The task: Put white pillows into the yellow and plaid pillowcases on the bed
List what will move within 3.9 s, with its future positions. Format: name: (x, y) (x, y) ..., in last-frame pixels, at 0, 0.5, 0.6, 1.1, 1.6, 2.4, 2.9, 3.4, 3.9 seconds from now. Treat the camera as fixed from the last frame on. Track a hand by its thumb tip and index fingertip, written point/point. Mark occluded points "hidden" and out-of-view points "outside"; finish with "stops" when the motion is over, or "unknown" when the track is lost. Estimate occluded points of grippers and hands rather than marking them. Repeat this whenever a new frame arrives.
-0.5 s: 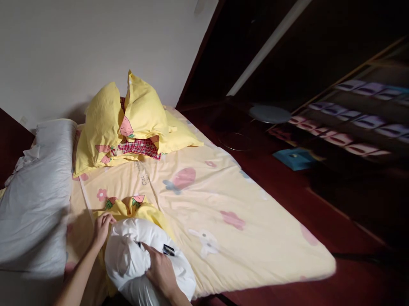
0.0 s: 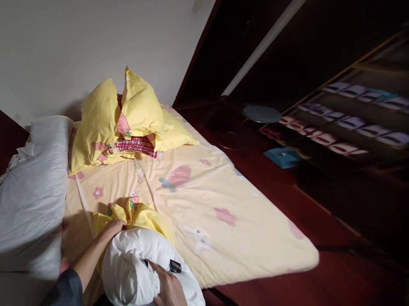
white pillow: (148, 269) (145, 270) (143, 265) (138, 255) (130, 243) (122, 231) (126, 231) (123, 224) (126, 222)
yellow pillowcase with carrot print: (135, 218) (132, 215) (129, 212) (127, 209) (128, 204) (131, 272) (135, 270) (132, 262) (138, 257)
left hand: (126, 229)/(124, 229) (122, 221)/(124, 225) (123, 223)/(125, 227) (118, 221)/(122, 222) (115, 218)/(119, 218) (112, 214)/(116, 214) (107, 216)/(114, 212) (102, 221)/(110, 211) (99, 214)/(103, 211)
right hand: (153, 288)/(142, 258) (145, 263)/(137, 249) (139, 252)/(135, 244) (131, 244)/(122, 224) (123, 223)/(118, 213) (112, 225)/(110, 220) (119, 236)/(116, 220) (113, 223)/(114, 208) (108, 244)/(101, 221)

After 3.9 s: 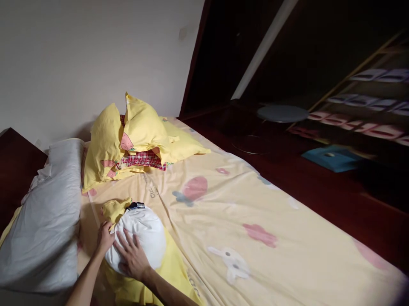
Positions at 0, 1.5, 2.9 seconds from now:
white pillow: (137, 241) (132, 236) (119, 278)
yellow pillowcase with carrot print: (153, 282) (119, 272) (130, 238)
left hand: (110, 232)/(114, 229) (104, 224)/(101, 230) (99, 249)/(99, 256)
right hand: (120, 266)/(112, 240) (126, 232)/(121, 226) (115, 262)/(113, 250)

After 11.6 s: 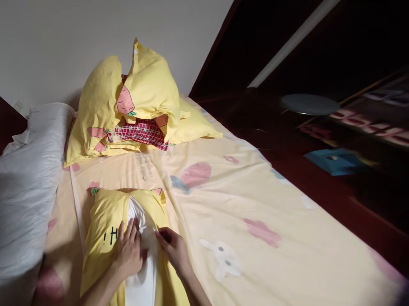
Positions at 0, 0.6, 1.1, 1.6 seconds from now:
white pillow: (139, 253) (132, 253) (134, 253) (124, 227)
yellow pillowcase with carrot print: (118, 247) (143, 248) (142, 248) (134, 245)
left hand: (144, 244)/(141, 223) (109, 259)/(103, 238) (118, 260)/(117, 266) (123, 269)/(122, 255)
right hand: (156, 229)/(159, 236) (145, 272)/(149, 277) (146, 274)/(155, 292) unknown

